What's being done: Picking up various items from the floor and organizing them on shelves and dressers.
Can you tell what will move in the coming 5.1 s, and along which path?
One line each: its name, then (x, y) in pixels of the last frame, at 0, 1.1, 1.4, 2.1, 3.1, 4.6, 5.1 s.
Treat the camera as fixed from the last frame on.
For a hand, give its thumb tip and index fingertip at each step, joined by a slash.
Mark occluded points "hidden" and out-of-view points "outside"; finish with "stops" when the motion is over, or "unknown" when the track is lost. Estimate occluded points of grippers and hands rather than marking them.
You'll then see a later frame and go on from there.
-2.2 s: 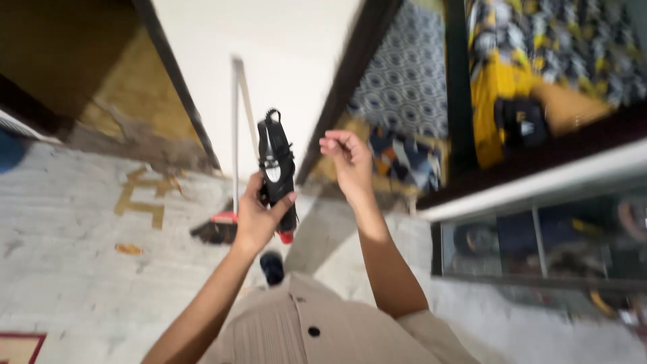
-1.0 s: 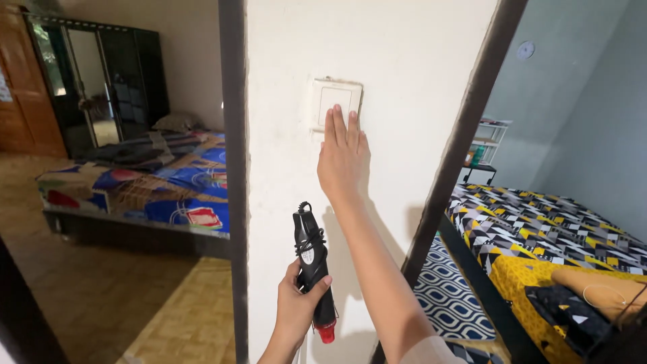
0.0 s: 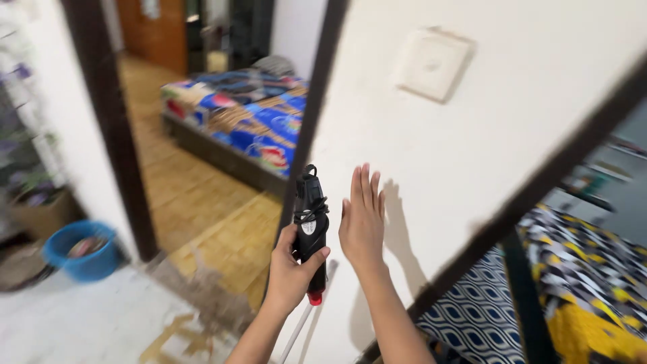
black hair styler with red tip: (311, 233) (21, 211) (79, 163) (167, 109) (155, 55) (79, 7) outside
left hand: (326, 250)/(311, 231) (39, 219)/(25, 207) (89, 173)/(81, 163) (172, 114)/(169, 107) (163, 57)/(156, 55) (86, 8)/(78, 6) outside
right hand: (347, 200)/(360, 168) (144, 203)/(156, 176) (157, 172)/(172, 148) (191, 106)/(200, 91) (179, 48)/(178, 36) (92, 3)/outside outside

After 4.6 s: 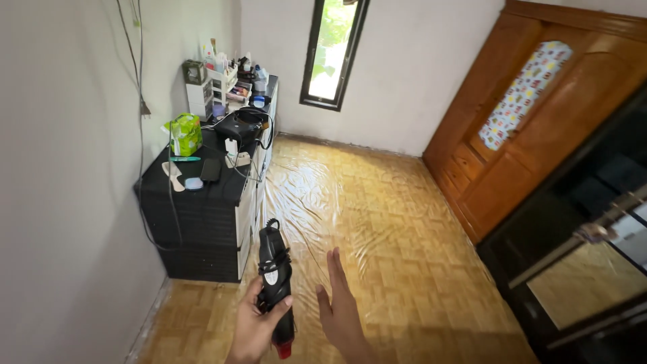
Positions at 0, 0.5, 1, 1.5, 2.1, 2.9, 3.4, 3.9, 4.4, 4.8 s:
black hair styler with red tip: (276, 285) (306, 160) (325, 115) (297, 97) (241, 112) (238, 143) (233, 147) (224, 126) (216, 142) (212, 147)
black handbag: (239, 127) (239, 127) (239, 127) (239, 127) (239, 127) (237, 130) (232, 110) (200, 93) (194, 106) (196, 105)
left hand: (291, 299)/(280, 277) (314, 173)/(306, 166) (331, 126)/(323, 121) (301, 114)/(294, 103) (250, 120)/(235, 117) (238, 142)/(230, 150) (232, 146)/(225, 154) (224, 126)/(217, 134) (215, 140)/(207, 147) (220, 150)/(205, 154)
right hand: (319, 286)/(333, 252) (337, 164)/(347, 147) (335, 119)/(336, 109) (293, 104)/(288, 103) (239, 113)/(236, 117) (249, 125)/(244, 124) (242, 111)/(232, 106) (214, 91)/(203, 85) (211, 107)/(198, 96) (214, 106)/(202, 96)

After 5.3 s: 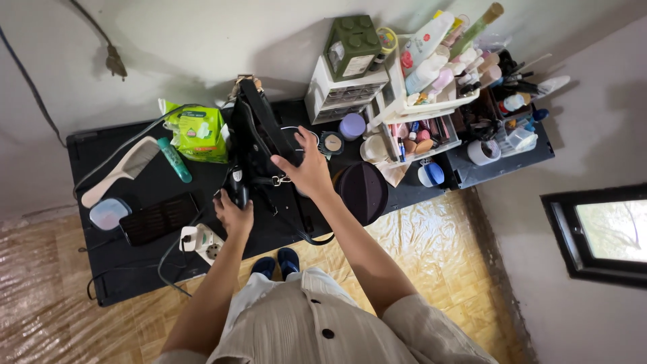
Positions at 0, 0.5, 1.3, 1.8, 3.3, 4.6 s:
black hair styler with red tip: (238, 190) (234, 207) stops
white makeup organizer drawer: (422, 138) (422, 138) (399, 135) (398, 126) (423, 120) (423, 120)
white round jar: (374, 149) (374, 149) (374, 149) hidden (364, 115) (361, 116)
small jar with blue lid: (431, 174) (431, 174) (431, 174) (431, 174) (386, 128) (366, 103)
left hand: (251, 202)/(221, 187) (318, 203)/(314, 184) (375, 159)/(368, 149) (377, 142)/(369, 130) (353, 134)/(341, 108) (330, 154)/(319, 127)
right hand: (272, 161)/(301, 126) (401, 166)/(408, 159) (399, 151)/(404, 145) (406, 136)/(404, 127) (389, 140)/(380, 118) (373, 108)/(365, 92)

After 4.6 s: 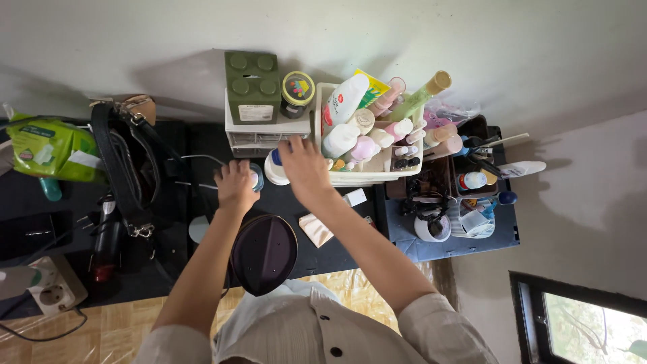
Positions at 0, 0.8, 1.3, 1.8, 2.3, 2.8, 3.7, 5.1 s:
white round jar: (275, 170) (280, 154) (278, 161) (276, 173) stops
small jar with blue lid: (278, 158) (282, 141) (284, 180) (285, 213) (300, 208) hidden hidden (313, 210)
round powder compact with beige puff: (253, 178) hidden hidden (284, 162) stops
gray round compact lid: (199, 230) (199, 230) (199, 230) (204, 236) (208, 242) (220, 227) (248, 184) hidden
left hand: (254, 195)/(246, 163) (293, 179)/(272, 146) (285, 178)/(266, 148) (211, 238)/(208, 218) (203, 250)/(202, 205) (218, 241)/(207, 208) (264, 198)/(238, 160) (234, 222)/(214, 201)
right hand: (293, 163)/(284, 144) (297, 151)/(291, 137) (295, 172)/(283, 150) (290, 227)/(286, 202) (304, 219)/(304, 202) (286, 177)/(285, 176) (293, 184)/(292, 186) (292, 196)/(294, 203)

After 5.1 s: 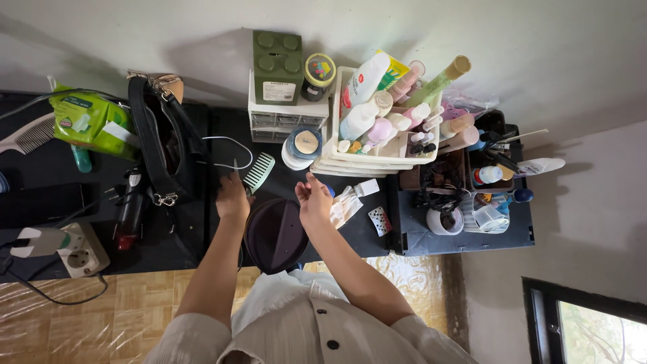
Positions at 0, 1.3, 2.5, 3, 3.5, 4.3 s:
mint green comb: (257, 174) (365, 203) (571, 135) (584, 147) stops
white lotion bottle: (540, 166) (540, 166) (540, 166) (527, 167) (545, 177) (555, 170)
left hand: (253, 199)/(236, 178) (324, 213)/(333, 198) (504, 129)/(506, 120) (522, 145)/(521, 137) (530, 171)/(536, 137) (482, 168)/(477, 169)
right hand: (311, 174)/(313, 182) (376, 196)/(378, 177) (565, 133)/(568, 130) (561, 172)/(573, 148) (584, 181)/(585, 169) (596, 176)/(599, 161)

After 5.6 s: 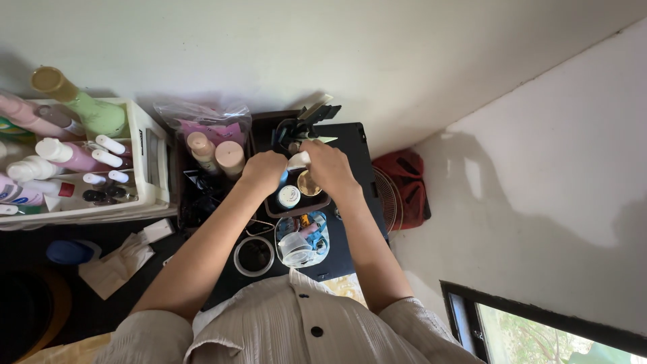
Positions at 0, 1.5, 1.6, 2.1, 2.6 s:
left hand: (274, 170)/(278, 171) (262, 189)/(260, 169) (258, 189)/(258, 169) (248, 198)/(244, 179) (228, 235)/(214, 213)
right hand: (311, 163)/(304, 152) (281, 155)/(271, 136) (272, 156)/(262, 139) (272, 164)/(269, 160) (238, 223)/(239, 186)

